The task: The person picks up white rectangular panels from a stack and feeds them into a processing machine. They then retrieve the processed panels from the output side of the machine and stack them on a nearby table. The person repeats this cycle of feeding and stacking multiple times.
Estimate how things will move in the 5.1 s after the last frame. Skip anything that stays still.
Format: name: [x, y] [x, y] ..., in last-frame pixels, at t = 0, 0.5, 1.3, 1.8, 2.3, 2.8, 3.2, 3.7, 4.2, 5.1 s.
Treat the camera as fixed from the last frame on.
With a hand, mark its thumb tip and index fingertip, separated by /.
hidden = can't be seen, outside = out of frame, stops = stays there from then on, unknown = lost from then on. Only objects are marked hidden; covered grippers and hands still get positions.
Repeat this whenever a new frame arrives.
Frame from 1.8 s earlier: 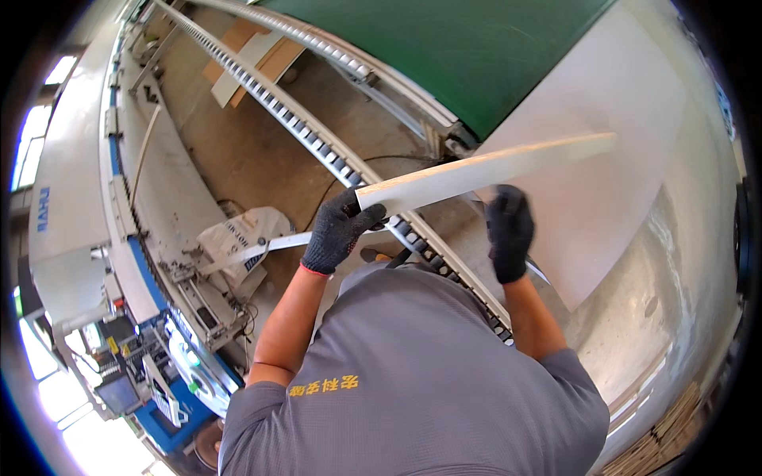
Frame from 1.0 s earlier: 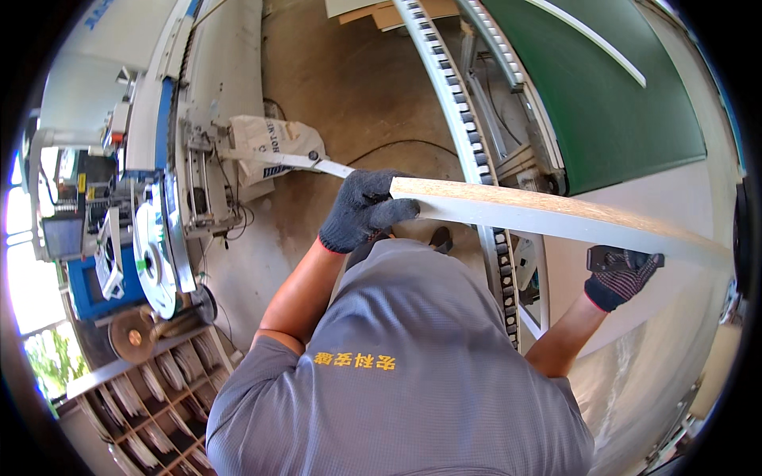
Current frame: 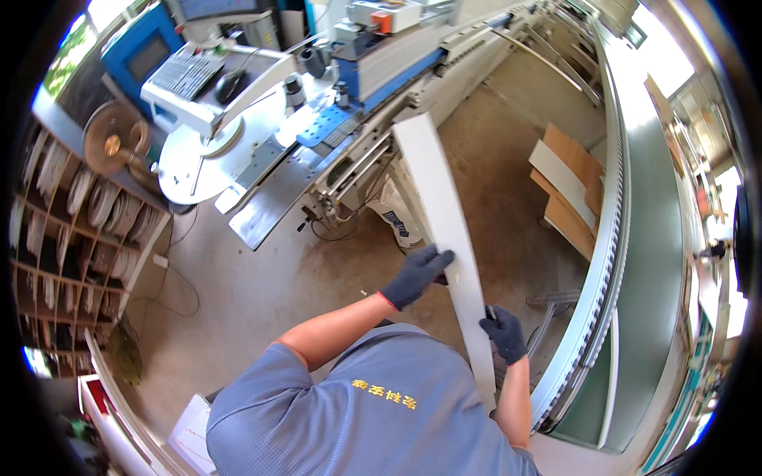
narrow white panel: [458, 256] [397, 241] [393, 213] [392, 202] [390, 200] [383, 243] [376, 238] [387, 224] [408, 209] [533, 74]
small metal scraper tool: [492, 314] hidden hidden hidden hidden hidden hidden hidden hidden [484, 237]
left hand: [451, 262]/[457, 257] [358, 209]/[337, 201] [359, 176]/[338, 165] [361, 169]/[334, 159] [357, 166]/[333, 156] [341, 209]/[316, 195] [337, 205]/[316, 189] [345, 194]/[318, 181] [371, 166]/[342, 158] [381, 203]/[380, 197]
right hand: [481, 322]/[484, 312] [416, 283]/[416, 245] [430, 233]/[422, 207] [434, 229]/[420, 201] [430, 231]/[420, 197] [420, 280]/[419, 243] [412, 284]/[407, 252] [419, 263]/[414, 232] [445, 230]/[437, 201] [490, 230]/[484, 239]

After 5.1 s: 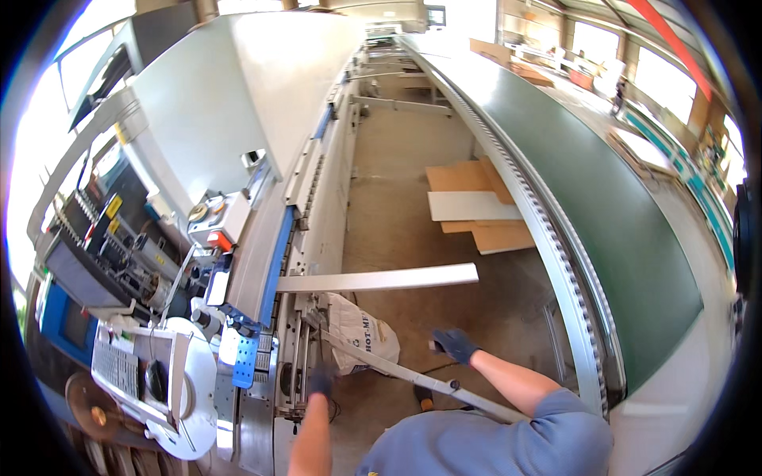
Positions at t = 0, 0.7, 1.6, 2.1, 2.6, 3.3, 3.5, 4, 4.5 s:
narrow white panel: hidden [658, 403] [666, 393] [655, 385] [641, 366] [603, 330] [525, 249] [352, 413] [331, 390]
small metal scraper tool: [435, 346] hidden [632, 408] [613, 432] [648, 398] [580, 400] [524, 423] [475, 389] [446, 379]
left hand: [338, 373]/[333, 367] [370, 442]/[366, 440] [605, 391]/[600, 382] [614, 371]/[613, 354] [589, 373]/[587, 366] [432, 409]/[413, 380] [402, 434]/[378, 387] [332, 424]/[347, 425] [296, 395]/[265, 403]
right hand: [435, 338]/[436, 346] [608, 407]/[606, 407] [609, 413]/[613, 401] [631, 404]/[625, 406] [636, 383]/[649, 373] [573, 374]/[577, 358] [511, 402]/[510, 393] [443, 426]/[422, 389] [418, 408]/[395, 385]

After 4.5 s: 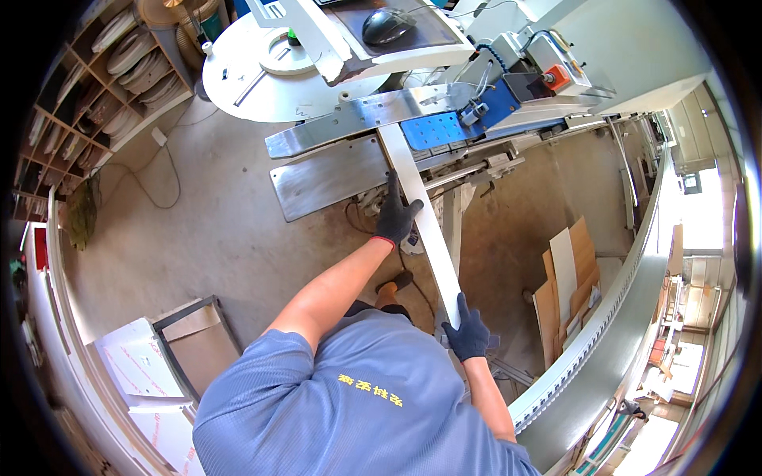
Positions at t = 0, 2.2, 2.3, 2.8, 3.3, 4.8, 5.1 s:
narrow white panel: [430, 232] [626, 466] stops
small metal scraper tool: [491, 342] [447, 406] [452, 409] [412, 471] [395, 470] [406, 471] [405, 473]
left hand: [414, 200]/[389, 168] [397, 292]/[395, 285] [406, 297]/[404, 289] [456, 367]/[456, 359] [445, 380]/[443, 372] [395, 364]/[389, 358] [393, 364]/[386, 358]
right hand: [446, 326]/[464, 295] [461, 396]/[450, 397] [466, 402]/[455, 402] [425, 469]/[422, 469] [407, 473]/[403, 470] [420, 475]/[415, 472] outside/[414, 473]

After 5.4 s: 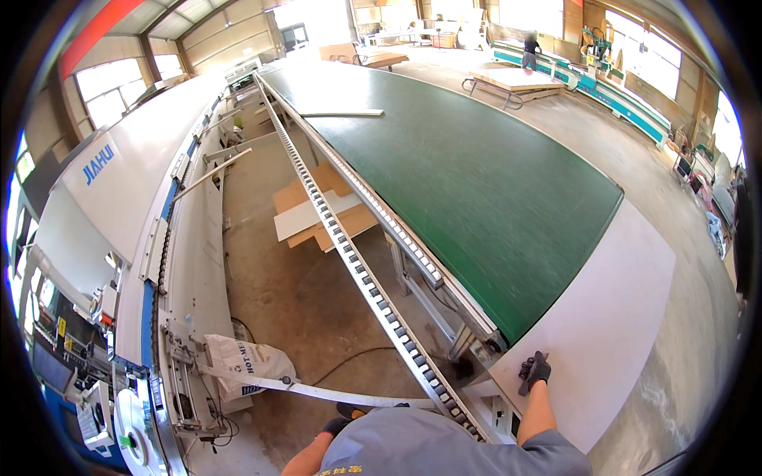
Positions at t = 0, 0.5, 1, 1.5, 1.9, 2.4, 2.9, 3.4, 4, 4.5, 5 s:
wider white slotted panel: [342, 113] [342, 113] [342, 113] [342, 113] [342, 113] [342, 113] [342, 113] [342, 113] [342, 113] [342, 113] [483, 236]
small metal scraper tool: [530, 374] [528, 374] [528, 375] [527, 374] [527, 374] [528, 375] [528, 374] [527, 375] [536, 350] [558, 283] [576, 272]
right hand: [537, 351]/[532, 360] [536, 352]/[530, 361] [535, 352]/[529, 361] [535, 352]/[528, 360] [534, 353]/[529, 361] [534, 354]/[529, 361] [535, 353]/[530, 361] [535, 354]/[530, 362] [548, 327]/[536, 333] [561, 275]/[565, 279] [573, 259]/[587, 265]

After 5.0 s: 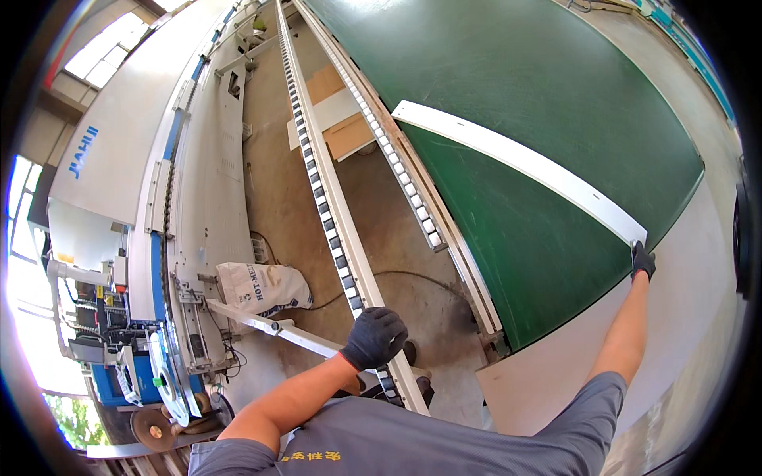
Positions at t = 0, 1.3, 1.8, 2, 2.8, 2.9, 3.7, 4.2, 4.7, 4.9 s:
wider white slotted panel: [532, 164] [353, 290] [269, 349] [254, 354] [210, 342] [208, 339] [203, 282] [57, 355] stops
small metal scraper tool: [633, 256] hidden hidden hidden hidden hidden [226, 285] hidden hidden hidden
left hand: [402, 336]/[401, 334] [274, 362]/[287, 351] [199, 379]/[199, 370] [202, 376]/[204, 370] [202, 349]/[196, 355] [199, 348]/[194, 351] [186, 299]/[182, 303] [281, 378]/[284, 377] [280, 381]/[281, 382] [267, 364]/[269, 366]
right hand: [635, 240]/[648, 252] [359, 381]/[361, 366] [324, 356]/[302, 317] [303, 351]/[280, 321] [243, 349]/[227, 326] [241, 345]/[227, 323] [223, 283]/[210, 264] [298, 341]/[311, 335] [317, 363]/[333, 369] [308, 340]/[324, 347]

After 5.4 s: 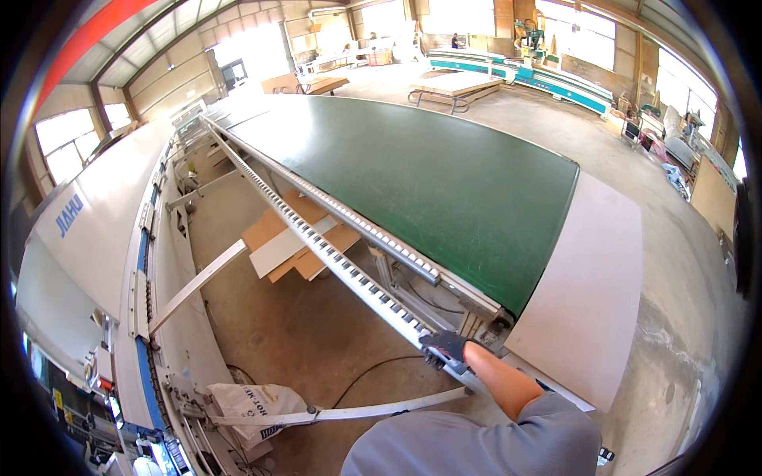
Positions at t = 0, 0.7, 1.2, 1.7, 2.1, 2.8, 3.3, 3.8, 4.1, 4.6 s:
left hand: [362, 451]/[361, 452] [384, 441]/[383, 442] [388, 455]/[385, 456] [388, 446]/[386, 447] stops

